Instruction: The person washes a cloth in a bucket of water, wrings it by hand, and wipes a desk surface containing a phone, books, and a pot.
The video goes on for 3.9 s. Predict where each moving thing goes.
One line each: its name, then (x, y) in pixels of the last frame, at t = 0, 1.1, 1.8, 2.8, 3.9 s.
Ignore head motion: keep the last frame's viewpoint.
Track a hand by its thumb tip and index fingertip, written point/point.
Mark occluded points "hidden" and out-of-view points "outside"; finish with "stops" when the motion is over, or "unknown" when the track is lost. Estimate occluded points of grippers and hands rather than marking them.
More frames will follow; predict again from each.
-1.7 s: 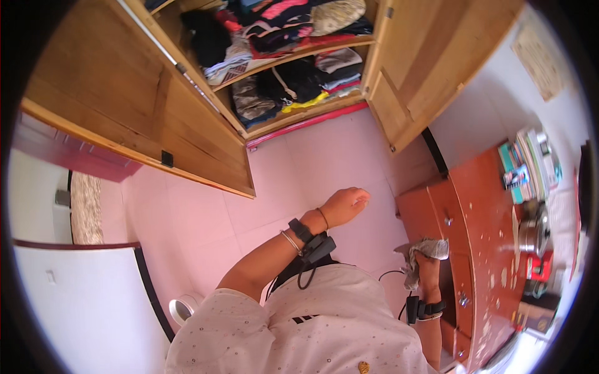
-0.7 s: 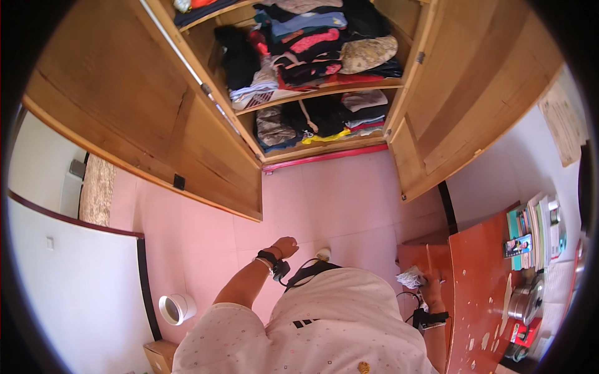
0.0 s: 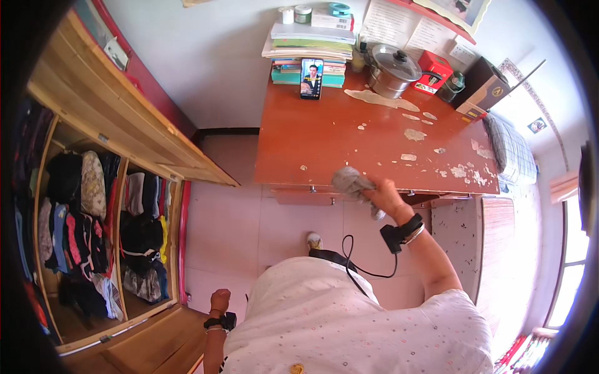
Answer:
grey cleaning cloth: (355, 186) (393, 150) stops
left hand: (227, 293)/(230, 296) (232, 299)/(235, 301) (263, 320)/(264, 323) (256, 309)/(259, 311) (265, 314)/(266, 315)
right hand: (365, 192)/(362, 182) (362, 174)/(361, 160) (324, 97)/(308, 89) (335, 121)/(320, 106) (320, 114)/(304, 100)

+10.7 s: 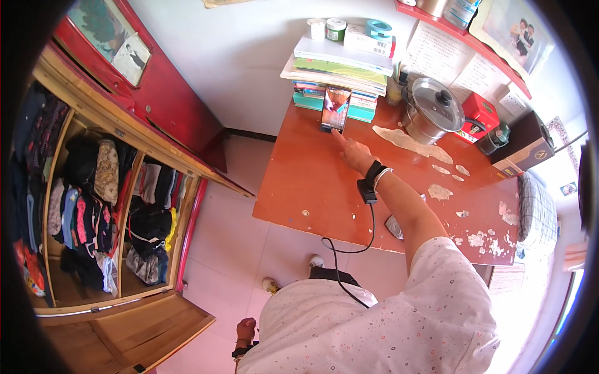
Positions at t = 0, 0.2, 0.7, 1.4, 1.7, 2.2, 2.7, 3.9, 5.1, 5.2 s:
left hand: (253, 322)/(255, 322) (254, 321)/(256, 320) (254, 321)/(255, 320) (251, 316)/(253, 315) (244, 304)/(247, 304) (240, 294)/(241, 296) (231, 289)/(231, 291) (252, 284)/(251, 284) unknown
right hand: (344, 154)/(336, 131) (343, 156)/(336, 132) (343, 165)/(337, 139) (341, 195)/(336, 171) (368, 209)/(366, 190) (398, 226)/(409, 212) stops

